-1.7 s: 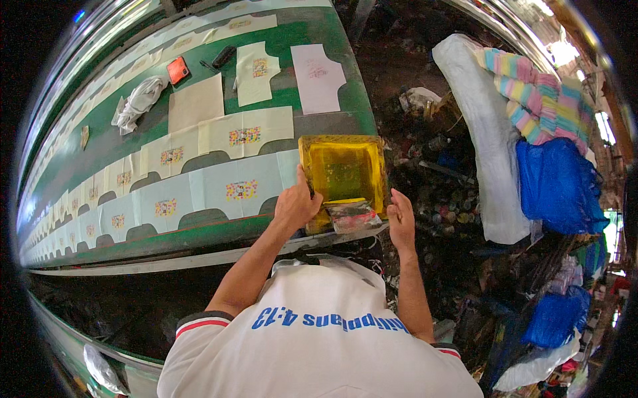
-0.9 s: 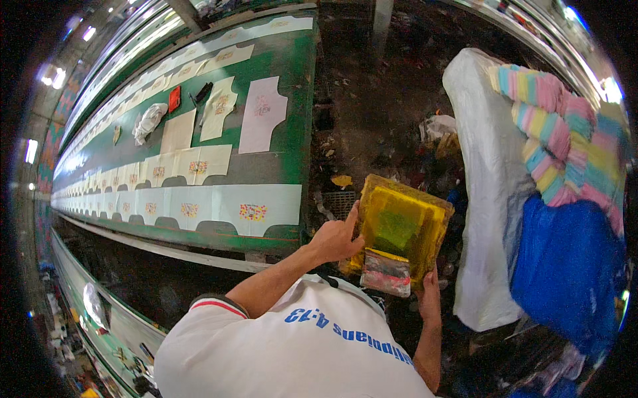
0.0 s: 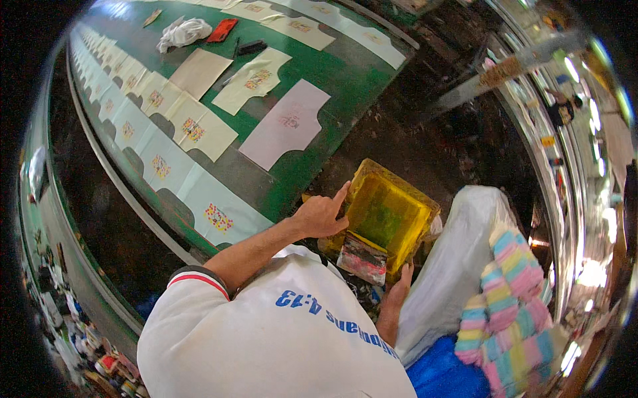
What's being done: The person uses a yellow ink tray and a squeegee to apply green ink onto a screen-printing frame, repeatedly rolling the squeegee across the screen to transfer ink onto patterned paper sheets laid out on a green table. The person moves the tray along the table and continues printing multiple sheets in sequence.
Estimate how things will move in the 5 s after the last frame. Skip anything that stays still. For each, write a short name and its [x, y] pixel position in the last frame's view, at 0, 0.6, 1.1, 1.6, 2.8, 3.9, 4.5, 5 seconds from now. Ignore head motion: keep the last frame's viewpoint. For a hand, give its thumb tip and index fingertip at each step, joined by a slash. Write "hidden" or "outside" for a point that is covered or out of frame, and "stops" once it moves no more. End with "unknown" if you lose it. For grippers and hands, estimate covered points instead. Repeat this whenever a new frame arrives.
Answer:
yellow screen-printing frame: [385, 219] [370, 150] [393, 131] [406, 137] [359, 92] [395, 90] [444, 93] [484, 110]
ink-stained squeegee: [363, 259] [375, 190] [410, 163] [419, 167] [382, 122] [396, 118] [436, 114] [474, 120]
left hand: [343, 221]/[342, 179] [339, 169]/[317, 142] [379, 155]/[349, 136] [394, 154]/[368, 131] [343, 114]/[315, 98] [369, 91]/[357, 64] [417, 85]/[418, 64] [464, 95]/[468, 80]
right hand: [407, 264]/[406, 253] [414, 171]/[405, 165] [433, 137]/[419, 135] [438, 148]/[426, 147] [406, 95]/[394, 96] [431, 116]/[422, 113] [467, 125]/[457, 122] [497, 142]/[490, 141]

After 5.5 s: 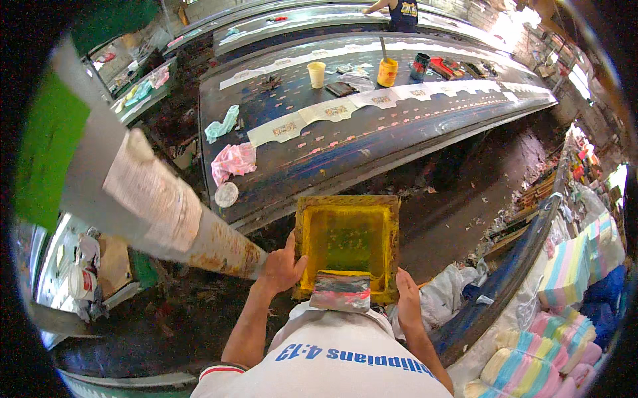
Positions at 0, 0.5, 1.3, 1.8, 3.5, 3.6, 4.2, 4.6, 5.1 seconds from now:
yellow screen-printing frame: [347, 247] [357, 206] [478, 179] [509, 183] [540, 148] [539, 148] [545, 148] [549, 146] [551, 148]
ink-stained squeegee: [341, 292] [349, 248] [468, 207] [500, 198] [536, 152] [536, 152] [540, 149] [543, 145] [545, 146]
left hand: [305, 258]/[289, 230] [317, 214]/[307, 192] [445, 170]/[446, 173] [489, 160]/[491, 170] [537, 128]/[531, 135] [537, 129]/[530, 135] [540, 128]/[535, 136] [543, 126]/[539, 134] [545, 128]/[541, 135]
right hand: [400, 273]/[390, 267] [404, 234]/[397, 233] [499, 217]/[494, 215] [520, 218]/[515, 219] [565, 198]/[566, 202] [563, 198]/[564, 202] [562, 201]/[563, 205] [563, 203]/[563, 206] [568, 195]/[565, 197]

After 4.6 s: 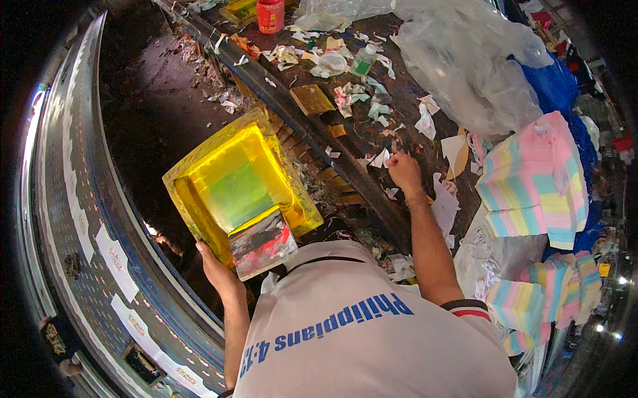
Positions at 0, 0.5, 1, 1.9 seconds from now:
yellow screen-printing frame: [241, 192] [244, 181] [282, 165] [293, 153]
ink-stained squeegee: [262, 244] [265, 239] [294, 226] [303, 219]
small white fabric scrap: [381, 159] [381, 161] [399, 160] [399, 153]
left hand: [197, 245]/[211, 231] [196, 234]/[211, 223] [225, 210]/[240, 204] [232, 193]/[245, 189]
right hand: [387, 161]/[392, 161] [386, 152]/[385, 157] [405, 154]/[402, 156] [428, 107]/[429, 112]

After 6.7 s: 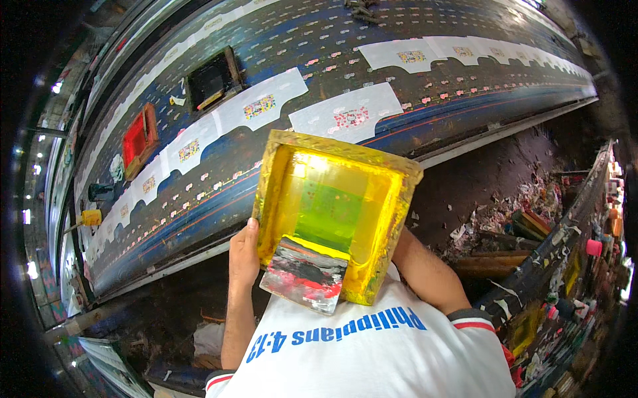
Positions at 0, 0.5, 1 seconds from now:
yellow screen-printing frame: [334, 214] [291, 203] [281, 182]
ink-stained squeegee: [304, 276] [278, 264] [292, 243]
left hand: [252, 218]/[270, 230] [224, 220]/[240, 234] [246, 220]/[251, 227]

